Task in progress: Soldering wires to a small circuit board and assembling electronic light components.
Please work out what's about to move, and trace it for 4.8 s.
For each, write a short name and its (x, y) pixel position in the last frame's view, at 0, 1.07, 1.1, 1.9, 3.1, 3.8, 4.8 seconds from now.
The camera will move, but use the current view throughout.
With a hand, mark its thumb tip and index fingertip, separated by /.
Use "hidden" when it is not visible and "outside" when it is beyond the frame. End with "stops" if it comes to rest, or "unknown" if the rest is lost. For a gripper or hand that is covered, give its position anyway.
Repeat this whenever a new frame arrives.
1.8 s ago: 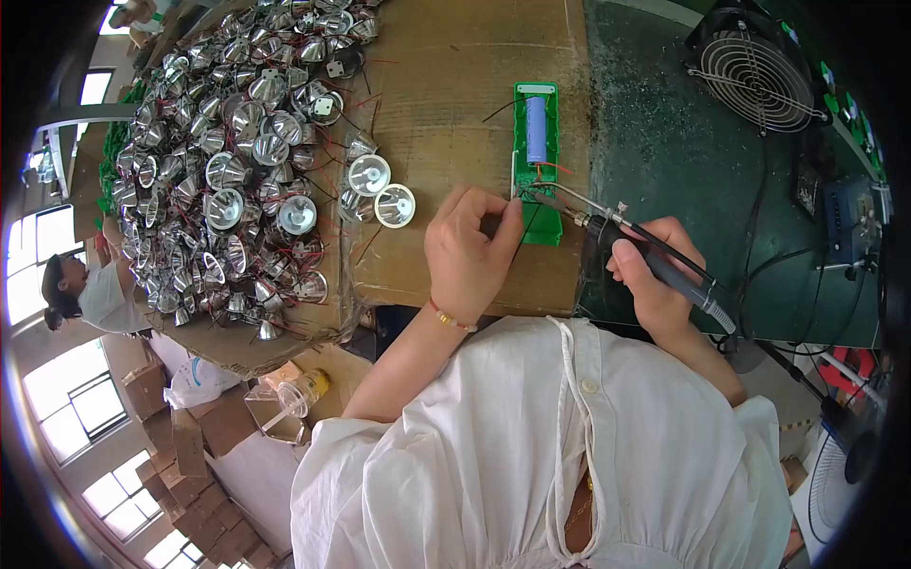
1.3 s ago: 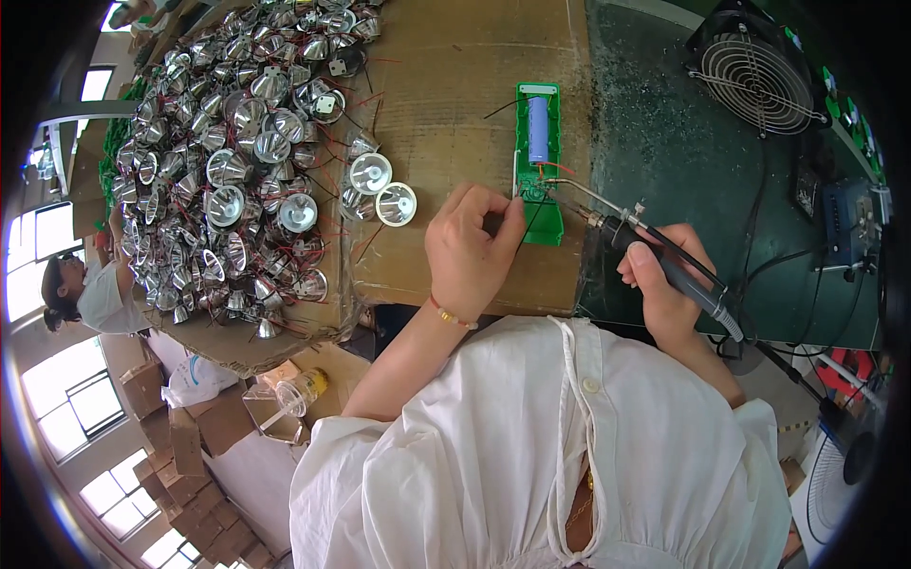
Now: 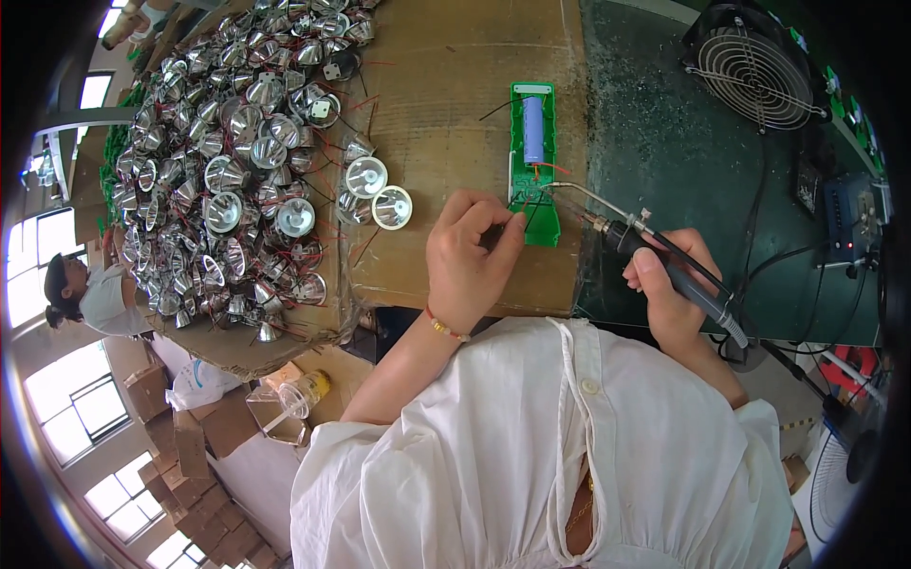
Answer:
soldering iron with solder feeder: (666, 267) (688, 258) (692, 257) (695, 248) (717, 219) (689, 253) (646, 235)
green light housing with battery: (534, 164) (536, 159) (539, 157) outside outside stops
silver reflector cup with wires: (391, 208) (391, 208) (391, 208) (391, 208) (391, 208) (434, 189) (498, 229)
left hand: (519, 217)/(508, 220) (515, 216)/(505, 217) (514, 218)/(502, 216) outside (411, 264)/(405, 269) (419, 191)/(413, 186) (502, 176)/(492, 186)
right hand: (638, 251)/(647, 242) (669, 237)/(673, 232) (673, 236)/(677, 231) (670, 236)/(683, 232) (710, 204)/(708, 203) (671, 237)/(672, 231) (612, 217)/(622, 213)

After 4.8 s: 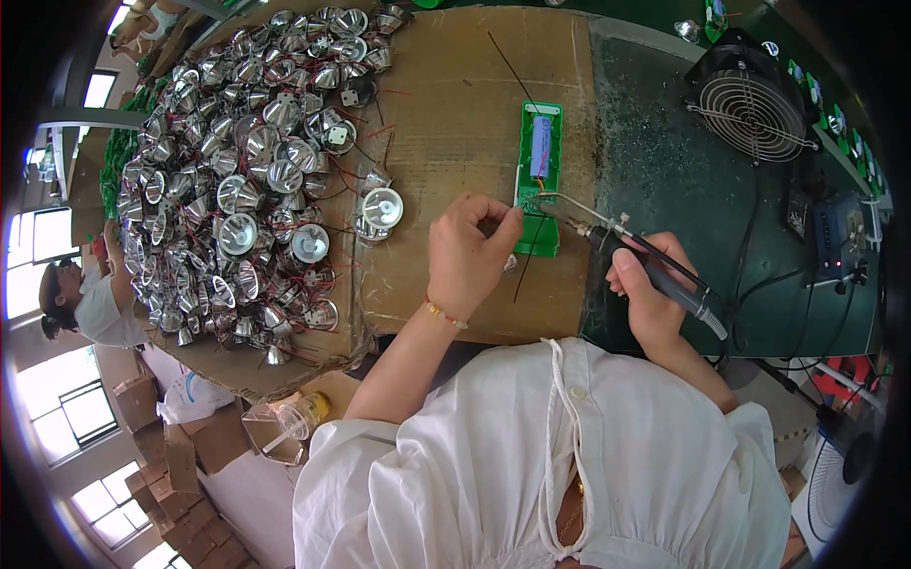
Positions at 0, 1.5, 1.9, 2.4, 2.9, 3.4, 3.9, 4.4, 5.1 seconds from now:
soldering iron with solder feeder: (649, 267) (656, 278) (664, 275) (697, 259) (692, 274) (694, 246) (702, 246) (695, 250) (700, 243)
green light housing with battery: (538, 179) (538, 179) (538, 179) (585, 136) (704, 12) stops
green light housing with battery: hidden hidden hidden outside outside (532, 115) (537, 165) stops
silver reflector cup with wires: (510, 262) hidden hidden (558, 221) (667, 14) stops
silver reflector cup with wires: (370, 229) (370, 229) (370, 229) (370, 229) (370, 229) (370, 229) (370, 229) (370, 229) (440, 241)
silver reflector cup with wires: (382, 208) (382, 208) (382, 208) (382, 208) (382, 208) (382, 208) (382, 208) (382, 208) (420, 203)
left hand: (515, 210)/(505, 220) (528, 220)/(517, 224) (528, 220)/(514, 225) (548, 176)/(536, 186) outside (517, 144)/(497, 161) (379, 229)/(365, 246) (356, 207)/(354, 209) (409, 189)/(409, 186)
right hand: (619, 251)/(627, 247) (623, 260)/(632, 258) (641, 257)/(648, 252) (682, 242)/(685, 240) (663, 261)/(675, 253) (681, 241)/(686, 236) (690, 235)/(689, 231) (686, 237)/(685, 236) (691, 232)/(692, 226)

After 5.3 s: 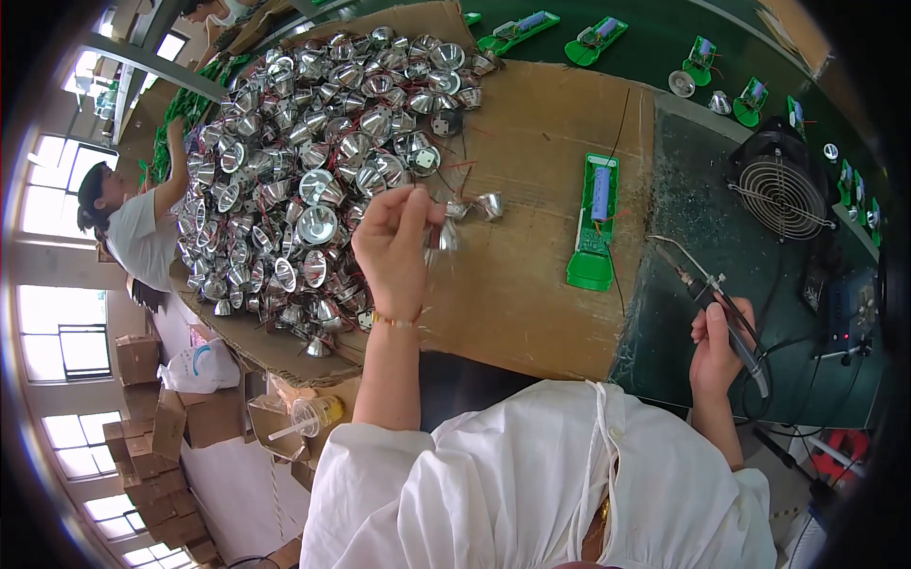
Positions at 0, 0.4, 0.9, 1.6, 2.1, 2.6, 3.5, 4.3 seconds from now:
soldering iron with solder feeder: (723, 310) (687, 318) (680, 309) (705, 306) (708, 310) (692, 323) (684, 316) (730, 291)
silver reflector cup with wires: (447, 236) (558, 310) (560, 310) (564, 306) hidden hidden hidden hidden
left hand: (428, 194)/(432, 192) (565, 260)/(559, 262) (575, 252)/(565, 258) (571, 248)/(565, 245) (587, 282)/(587, 269) (572, 261)/(567, 258) (578, 260)/(570, 261) (585, 258)/(572, 262)
right hand: (714, 301)/(716, 295) (661, 310)/(672, 298) (653, 293)/(661, 289) (689, 298)/(690, 290) (689, 299)/(690, 291) (666, 311)/(675, 300) (668, 301)/(673, 295) (722, 278)/(716, 281)

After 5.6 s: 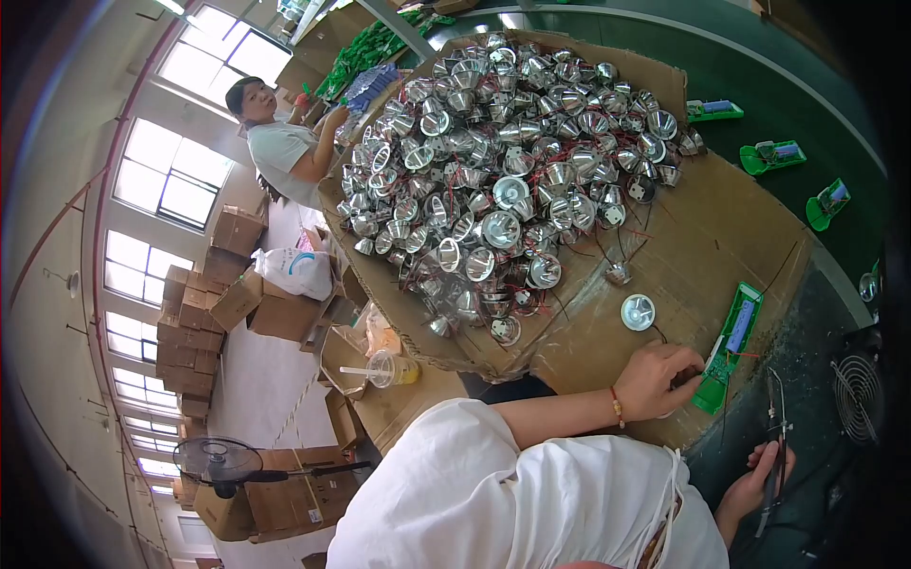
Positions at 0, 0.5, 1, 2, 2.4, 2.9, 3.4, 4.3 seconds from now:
soldering iron with solder feeder: (777, 452) (778, 453) (782, 454) (779, 452) (779, 452) (776, 463) (753, 470) (739, 452)
right hand: (775, 443)/(776, 438) (777, 442)/(775, 438) (780, 442)/(777, 439) (779, 441)/(779, 435) (779, 440)/(779, 435) (776, 447)/(777, 441) (749, 451)/(759, 448) (732, 433)/(740, 431)

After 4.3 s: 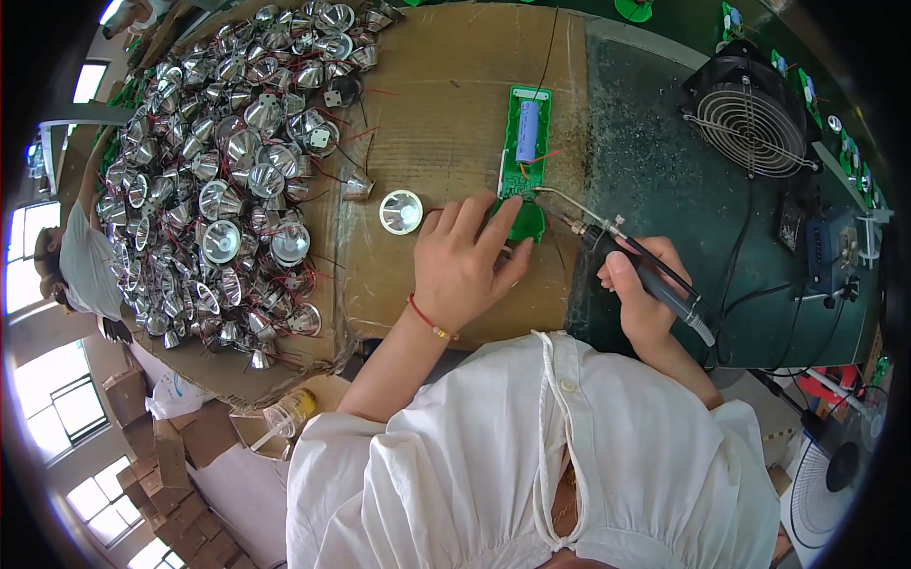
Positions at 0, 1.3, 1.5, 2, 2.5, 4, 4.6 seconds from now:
soldering iron with solder feeder: (638, 269) (684, 278) (678, 282) (682, 284) (691, 267) (653, 255) (652, 255)
green light housing with battery: (524, 164) (648, 58) (708, 19) (732, 32) stops
green light housing with battery: (635, 9) (635, 9) (635, 9) (622, 14) (538, 150) stops
silver reflector cup with wires: (504, 260) (565, 126) (662, 41) (694, 31) stops
left hand: (520, 238)/(515, 199) (565, 93)/(553, 99) (659, 14)/(650, 15) (617, 16)/(601, 18) (402, 195)/(392, 187) (519, 199)/(509, 200) (520, 203)/(511, 202)
right hand: (613, 256)/(621, 247) (665, 264)/(672, 260) (654, 267)/(665, 263) (657, 271)/(672, 266) (680, 252)/(685, 247) (622, 239)/(632, 231) (620, 239)/(631, 233)

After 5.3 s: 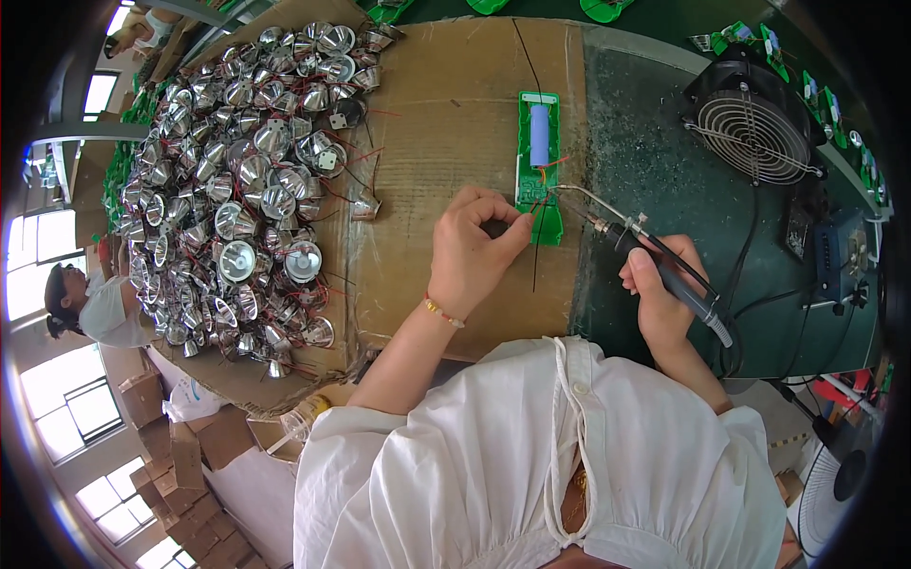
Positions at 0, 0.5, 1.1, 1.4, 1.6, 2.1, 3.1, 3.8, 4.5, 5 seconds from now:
soldering iron with solder feeder: (659, 267) (651, 258) (655, 257) (661, 260) (682, 265) (686, 266) (693, 258) (700, 258) (639, 276) (655, 279)
green light housing with battery: (538, 168) (538, 168) (538, 168) (538, 168) (535, 167) outside outside outside hidden hidden
green light housing with battery: (605, 9) (605, 9) (605, 9) (605, 9) (605, 9) (605, 9) (525, 157) (526, 173) stops
silver reflector cup with wires: hidden hidden hidden hidden hidden (454, 72) outside outside hidden hidden
silver reflector cup with wires: (364, 208) (364, 208) (364, 208) (364, 208) (364, 208) (364, 208) (364, 208) (431, 228) (499, 265) (494, 265)
left hand: (524, 218)/(515, 219) (517, 209)/(510, 215) (517, 208)/(512, 216) (516, 206)/(510, 214) (510, 210)/(499, 211) (461, 27)/(457, 30) (497, 200)/(488, 206) (432, 199)/(424, 200) (511, 217)/(503, 216) (510, 215)/(499, 217)
right hand: (634, 250)/(642, 246) (620, 242)/(628, 238) (631, 238)/(635, 233) (637, 240)/(642, 235) (662, 246)/(667, 242) (666, 251)/(673, 248) (679, 243)/(683, 238) (685, 238)/(687, 234) (604, 259)/(619, 251) (626, 258)/(635, 253)

